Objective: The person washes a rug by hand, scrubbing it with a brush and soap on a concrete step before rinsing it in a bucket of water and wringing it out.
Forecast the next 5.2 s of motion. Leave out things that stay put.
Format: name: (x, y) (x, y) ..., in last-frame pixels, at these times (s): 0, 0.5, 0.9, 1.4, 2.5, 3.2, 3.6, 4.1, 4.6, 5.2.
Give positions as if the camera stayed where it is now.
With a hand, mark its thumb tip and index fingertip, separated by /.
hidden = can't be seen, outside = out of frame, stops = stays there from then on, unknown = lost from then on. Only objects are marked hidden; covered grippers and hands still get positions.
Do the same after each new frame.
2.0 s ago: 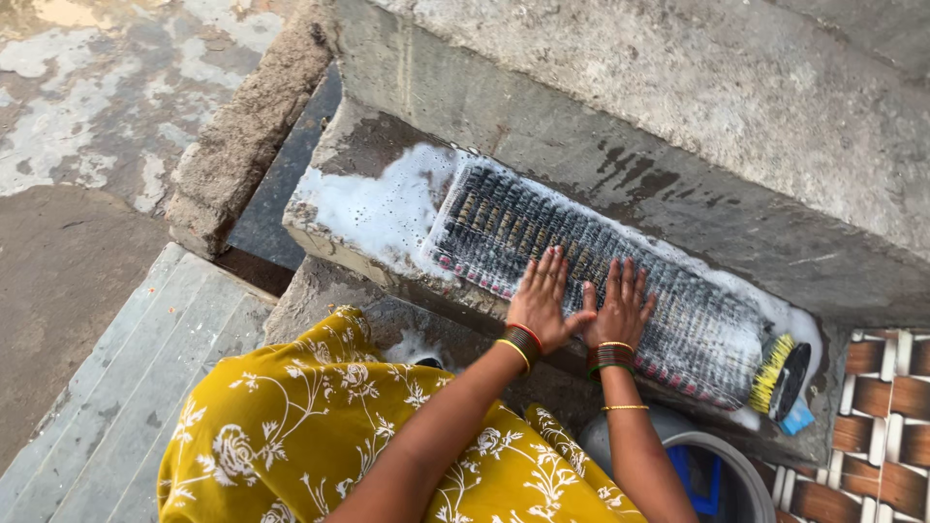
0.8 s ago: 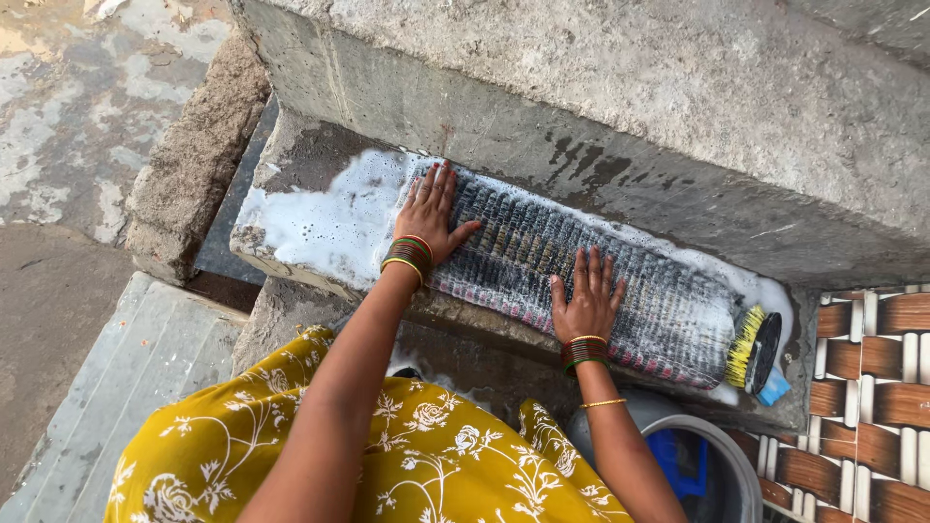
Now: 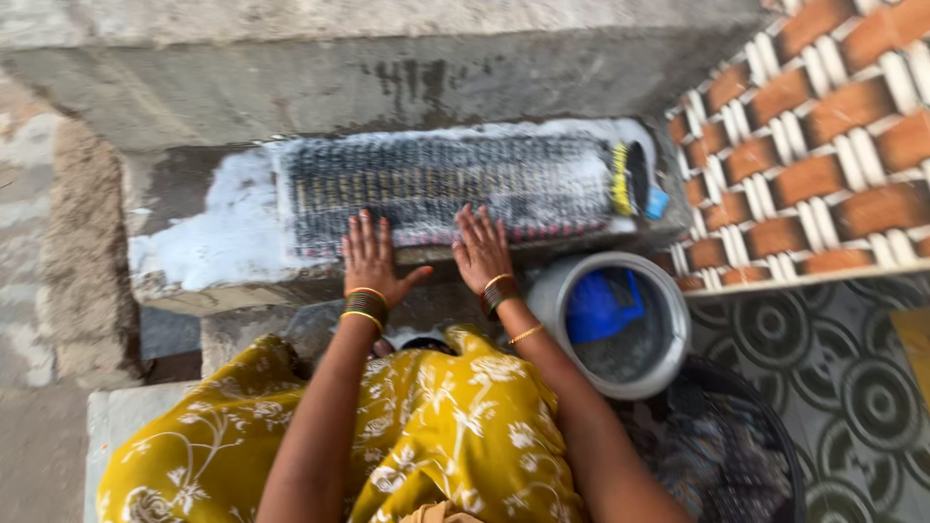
left hand: (430, 267)/(380, 214) (433, 276)/(387, 219) (433, 275)/(388, 219) (432, 270)/(390, 219) (365, 231)/(328, 203) (366, 233)/(328, 207) (442, 241)/(432, 203) (336, 237)/(311, 209) (334, 243)/(319, 213) (335, 242)/(321, 214)
right hand: (457, 244)/(461, 213) (642, 307)/(630, 285) (643, 307)/(628, 286) (648, 305)/(646, 296) (643, 307)/(633, 286) (645, 298)/(640, 295) (441, 217)/(432, 214) (385, 227)/(415, 188) (373, 219)/(378, 178) (350, 230)/(369, 188)

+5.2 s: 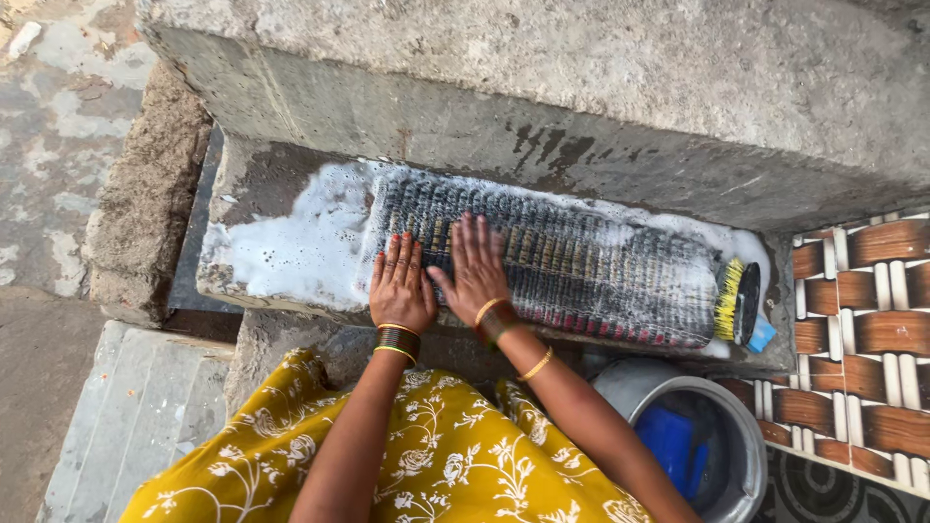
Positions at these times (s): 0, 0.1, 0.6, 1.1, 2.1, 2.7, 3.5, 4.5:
left hand: (422, 273)/(415, 240) (422, 274)/(415, 242) (420, 275)/(412, 240) (420, 274)/(412, 241) (419, 274)/(413, 239) (418, 272)/(415, 239) (419, 269)/(415, 237) (468, 305)/(459, 260)
right hand: (440, 263)/(468, 221) (443, 264)/(463, 221) (522, 233)/(566, 215) (552, 236)/(576, 205) (587, 238)/(628, 220) (635, 245)/(680, 244) (557, 243)/(600, 221) (611, 338)/(662, 297)

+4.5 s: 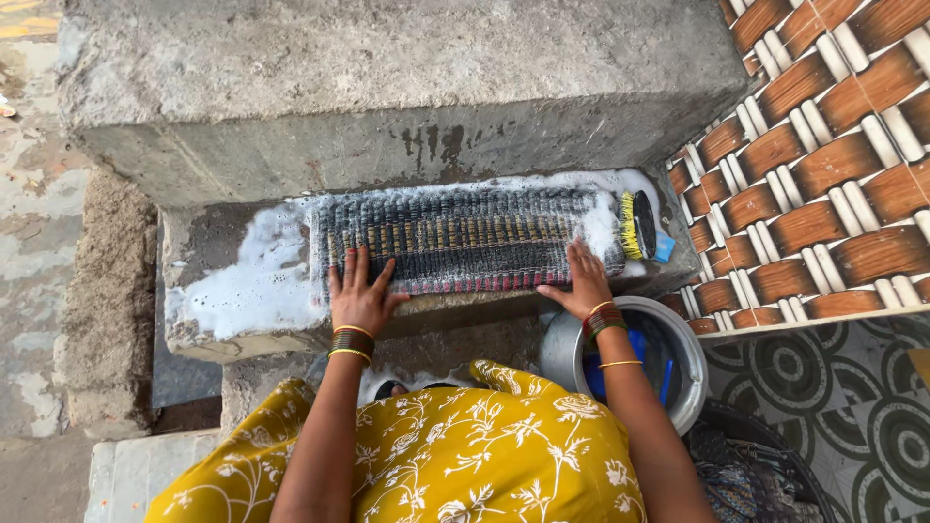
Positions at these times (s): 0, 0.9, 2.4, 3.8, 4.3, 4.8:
grey woven rug with pink stripe: (465, 243) (389, 237) (371, 243) stops
black scrub brush with yellow bristles: (638, 225) (638, 225) (493, 279) (481, 214) (472, 206) (459, 205)
left hand: (407, 294)/(390, 260) (254, 256)/(249, 255) (475, 300)/(464, 272) stops
right hand: (541, 290)/(572, 245) (476, 277)/(485, 244) (486, 292)/(489, 268) (466, 225)/(476, 205) (460, 219)/(467, 199) (448, 220)/(454, 204)

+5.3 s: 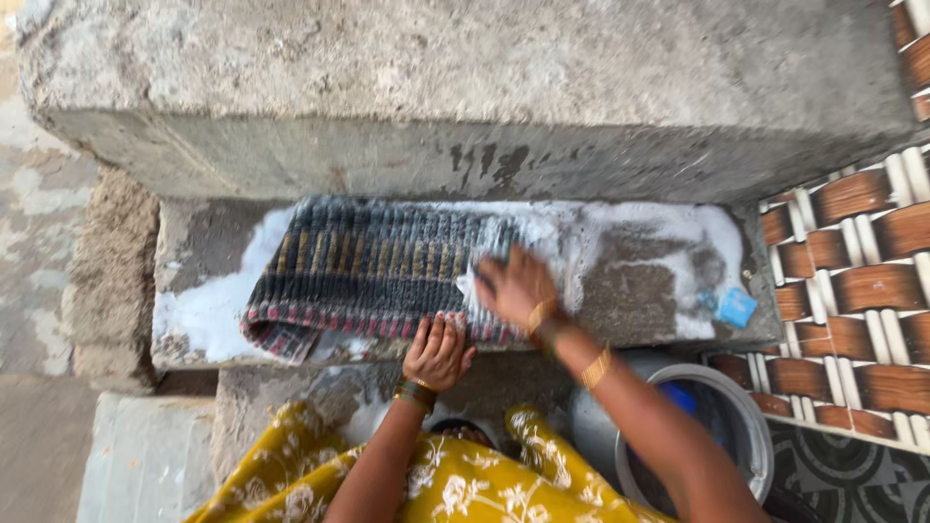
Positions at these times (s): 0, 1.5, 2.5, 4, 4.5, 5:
black scrub brush with yellow bristles: (491, 267) (464, 306) (546, 243) (568, 247) (563, 252) (557, 287)
left hand: (471, 348)/(457, 323) (471, 346)/(459, 324) (469, 346)/(458, 325) (473, 337)/(464, 314) (537, 345)/(531, 311) (539, 344)/(529, 314)
right hand: (477, 284)/(482, 258) (454, 320)/(457, 291) (535, 245)/(553, 231) (548, 250)/(568, 233) (545, 256)/(561, 236) (540, 289)/(556, 273)

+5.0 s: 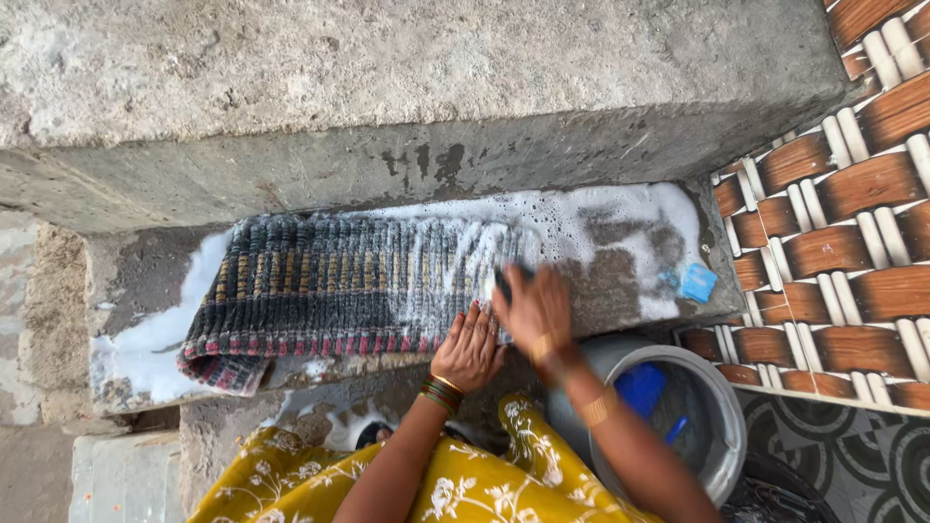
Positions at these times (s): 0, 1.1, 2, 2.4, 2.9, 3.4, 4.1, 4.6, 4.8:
grey woven rug with pink stripe: (357, 286) (357, 286) (344, 308) (326, 296) (344, 305) (366, 312) (373, 315) stops
black scrub brush with yellow bristles: (513, 286) (557, 214) (612, 272) stops
left hand: (502, 345)/(490, 316) (501, 338)/(488, 303) (475, 304)/(462, 283) (396, 286)/(394, 271) (463, 394)/(357, 251) (469, 323)/(385, 238) (478, 333)/(376, 240) (462, 324)/(406, 236) (466, 321)/(399, 247)
right hand: (496, 290)/(512, 272) (542, 217)/(563, 199) (515, 336)/(521, 260) (480, 274)/(484, 250) (488, 253)/(474, 226) (463, 311)/(454, 266) (415, 292)/(426, 245) (447, 299)/(433, 266) (442, 293)/(430, 273)

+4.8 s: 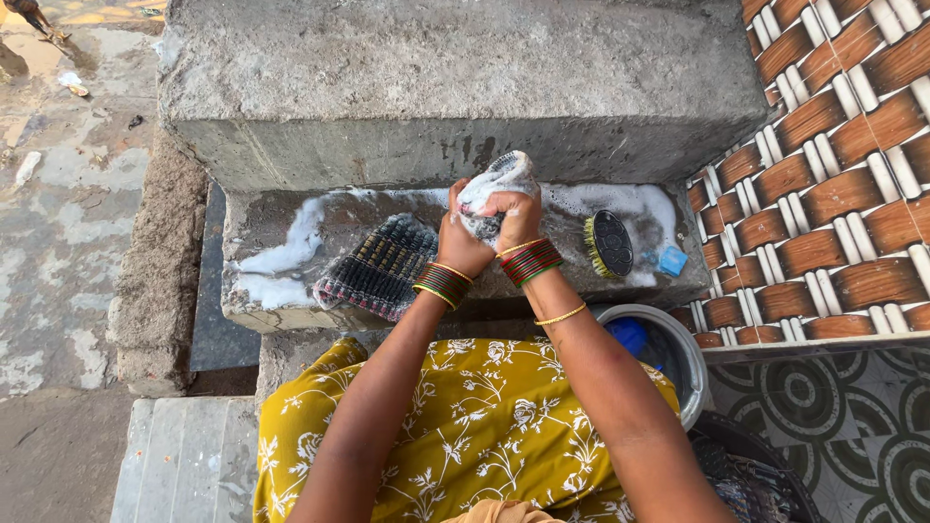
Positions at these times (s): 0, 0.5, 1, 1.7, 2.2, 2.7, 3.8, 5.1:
grey woven rug with pink stripe: (439, 237) (429, 210) (440, 205) (467, 204) (466, 191) (447, 163) (491, 178) (457, 145)
left hand: (506, 229)/(468, 175) (475, 182)/(457, 140) (491, 181)/(476, 155) (476, 242)/(460, 157) (478, 218)/(459, 173) (459, 189)/(450, 159) (495, 263)/(472, 150) (470, 199)/(458, 184)
right hand: (493, 206)/(486, 194) (430, 264)/(461, 171) (437, 228)/(463, 193) (466, 204)/(471, 198) (452, 196)/(458, 190) (412, 255)/(438, 198) (472, 200)/(478, 174) (424, 244)/(438, 195)

